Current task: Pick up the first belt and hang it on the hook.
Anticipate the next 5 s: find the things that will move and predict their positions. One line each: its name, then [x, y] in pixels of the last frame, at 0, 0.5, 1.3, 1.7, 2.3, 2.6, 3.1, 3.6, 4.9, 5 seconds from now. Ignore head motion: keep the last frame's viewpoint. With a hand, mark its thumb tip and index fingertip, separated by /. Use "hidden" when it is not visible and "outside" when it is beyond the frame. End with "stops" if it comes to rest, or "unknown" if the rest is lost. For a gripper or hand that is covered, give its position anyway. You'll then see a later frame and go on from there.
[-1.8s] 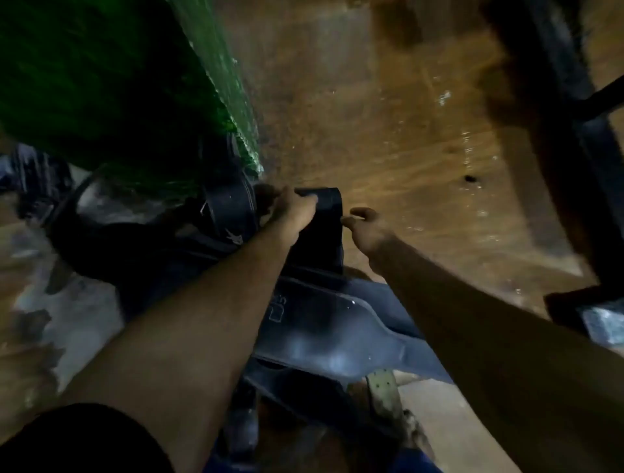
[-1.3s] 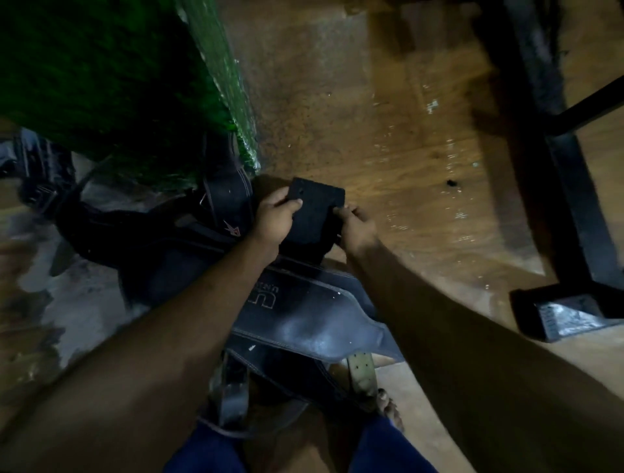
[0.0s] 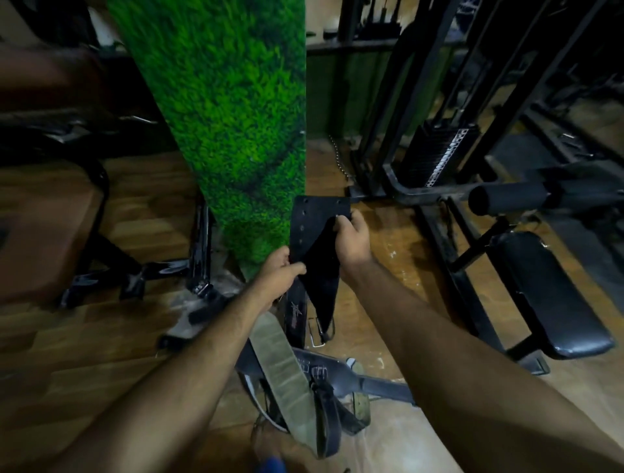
wide black USI weightlifting belt: [320, 244] [317, 221] [210, 246] [227, 222] [141, 220] [128, 120] [267, 63] outside outside outside
left hand: [306, 269]/[308, 261] [293, 154]/[298, 153] [186, 132]/[185, 159] [145, 265]/[147, 158] [59, 27]/outside outside outside unknown
right hand: [338, 221]/[335, 220] [336, 250]/[330, 251] [217, 252]/[223, 255] [238, 124]/[250, 149] [295, 48]/[250, 57] outside outside outside outside outside

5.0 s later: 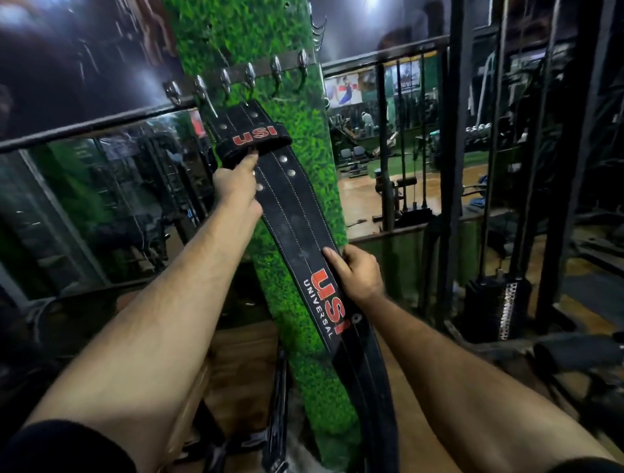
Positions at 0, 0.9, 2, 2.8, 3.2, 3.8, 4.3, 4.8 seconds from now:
wide black USI weightlifting belt: [312, 263] [273, 276] [311, 262] [321, 267] [326, 250] [339, 220] [342, 219] [336, 232]
left hand: [259, 154]/[255, 162] [231, 183]/[231, 179] [282, 277]/[288, 310] [270, 129]/[291, 143] [278, 114]/[296, 128] [287, 67]/[300, 84] [299, 99]/[312, 106] [319, 188]/[324, 190]
right hand: [327, 249]/[347, 271] [242, 154]/[247, 175] [331, 146]/[339, 154] [311, 156]/[316, 157] [308, 121]/[314, 126] [323, 60]/[321, 79] [333, 97]/[329, 107] [336, 201]/[335, 197]

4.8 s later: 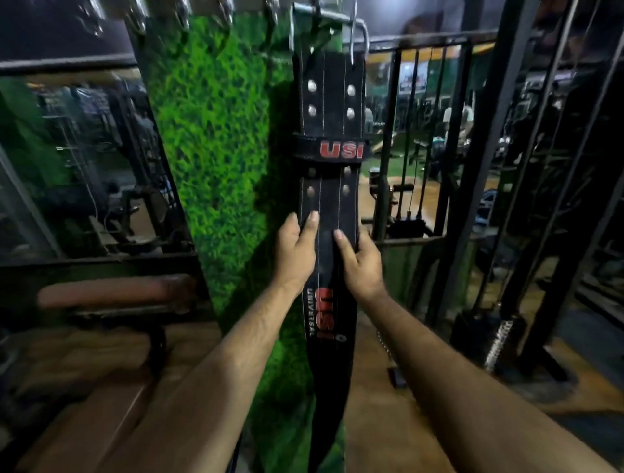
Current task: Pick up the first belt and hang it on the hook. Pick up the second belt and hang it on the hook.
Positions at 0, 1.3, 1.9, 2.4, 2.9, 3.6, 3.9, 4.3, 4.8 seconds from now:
wide black USI weightlifting belt: [330, 273] [309, 404] [264, 338] stops
left hand: [315, 213]/[321, 216] [317, 445]/[311, 461] outside outside outside outside outside outside outside
right hand: [337, 234]/[336, 226] [331, 446]/[339, 455] outside outside outside outside outside outside outside

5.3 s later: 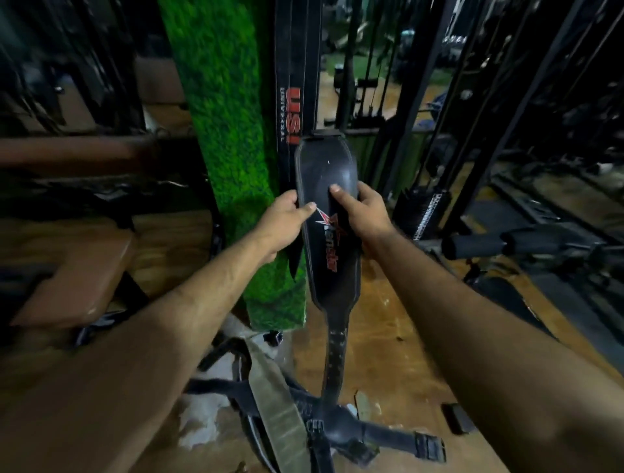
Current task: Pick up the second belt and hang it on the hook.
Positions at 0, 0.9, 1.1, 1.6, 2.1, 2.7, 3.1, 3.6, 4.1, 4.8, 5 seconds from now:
black Tenstar belt with star logo: [330, 234] [240, 218] [210, 203] [199, 194] [212, 182] [217, 144] [214, 101] [155, 110] [118, 157] [239, 157] [235, 144]
left hand: [314, 207]/[321, 199] [188, 53]/[221, 86] outside/[201, 50] outside outside outside outside outside outside [211, 24]/[206, 52] outside
right hand: [333, 192]/[333, 191] [236, 57]/[232, 52] [185, 63]/[197, 58] [185, 74]/[180, 59] outside [186, 35]/[202, 38] outside [179, 3]/[189, 72] outside outside outside

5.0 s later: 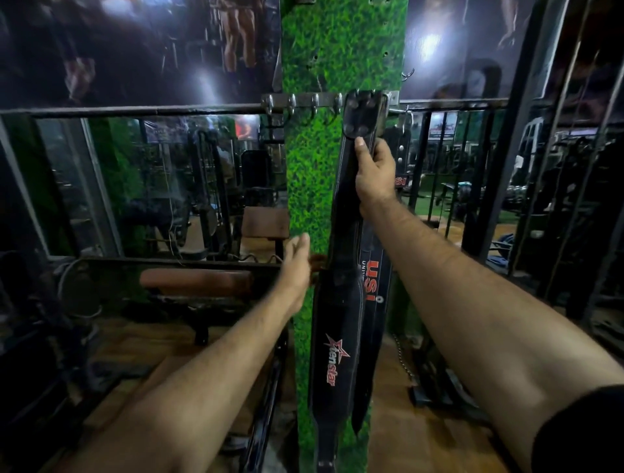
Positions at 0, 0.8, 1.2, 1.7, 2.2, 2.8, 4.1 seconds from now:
black Tenstar belt with star logo: [337, 336] [343, 343] [366, 355] [339, 343] [319, 296] [335, 296] [338, 302]
left hand: [312, 233]/[315, 239] [343, 265]/[337, 266] [328, 156]/[341, 171] [321, 142]/[330, 156] [322, 113]/[331, 127] [331, 148]/[334, 145] [324, 328]/[325, 327]
right hand: [354, 141]/[351, 145] [363, 172]/[360, 178] [355, 169]/[357, 192] [333, 153]/[338, 163] [343, 125]/[341, 132] [339, 153]/[339, 164] [329, 324]/[330, 322]

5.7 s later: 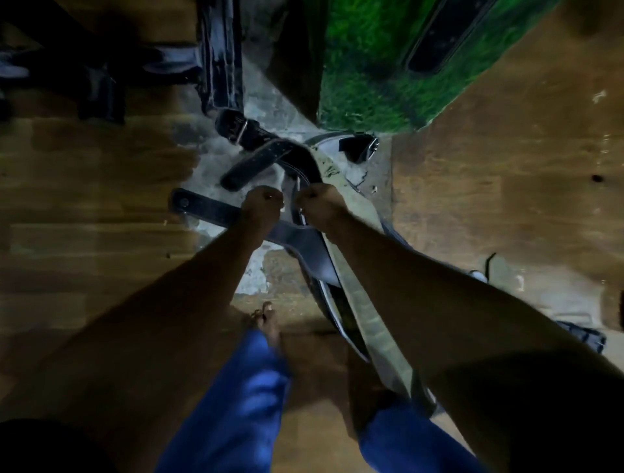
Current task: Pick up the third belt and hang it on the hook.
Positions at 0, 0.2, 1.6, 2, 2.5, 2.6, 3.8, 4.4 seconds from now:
black white-stitched belt with small red logo: [324, 293] [317, 273] [425, 357] hidden hidden hidden hidden hidden
left hand: [277, 197]/[282, 198] [280, 195]/[286, 194] [364, 63]/[346, 81] unknown
right hand: [296, 202]/[294, 206] [293, 204]/[300, 201] [419, 110]/[410, 106] unknown

